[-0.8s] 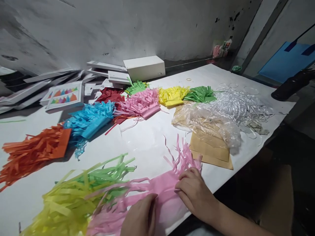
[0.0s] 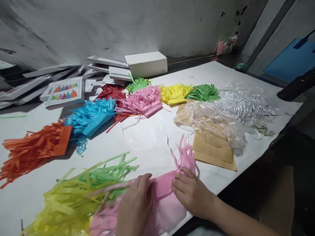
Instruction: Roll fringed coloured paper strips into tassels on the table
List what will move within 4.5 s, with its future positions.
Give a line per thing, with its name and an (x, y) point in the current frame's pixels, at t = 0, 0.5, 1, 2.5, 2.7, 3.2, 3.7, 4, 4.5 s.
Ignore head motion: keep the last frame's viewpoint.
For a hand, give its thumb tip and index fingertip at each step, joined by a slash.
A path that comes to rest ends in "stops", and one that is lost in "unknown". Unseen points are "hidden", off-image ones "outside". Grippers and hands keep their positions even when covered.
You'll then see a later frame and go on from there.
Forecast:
left hand: (151, 182)/(152, 179) (156, 202)/(165, 196) (154, 187)/(154, 195) (160, 199)/(165, 197) (157, 195)/(160, 198) (154, 190)/(157, 192) (158, 195)/(163, 197) (158, 195)/(162, 196) (159, 194)/(165, 193)
right hand: (177, 188)/(174, 192) (180, 188)/(175, 191) (176, 172)/(177, 175) (181, 183)/(178, 186) (179, 179)/(179, 183) (171, 188)/(171, 193) (170, 188)/(171, 193) (179, 178)/(179, 183) (174, 180)/(174, 184)

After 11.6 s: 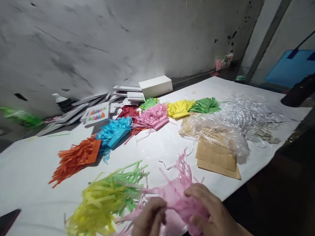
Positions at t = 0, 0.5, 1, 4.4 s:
pink fringed paper tassel: (183, 205) (81, 208) stops
pink fringed paper sheet: (168, 193) (170, 201) (174, 200) (173, 201)
right hand: (192, 216)/(186, 198) (186, 221)/(174, 209) (203, 202)/(195, 193) (181, 190)/(182, 197)

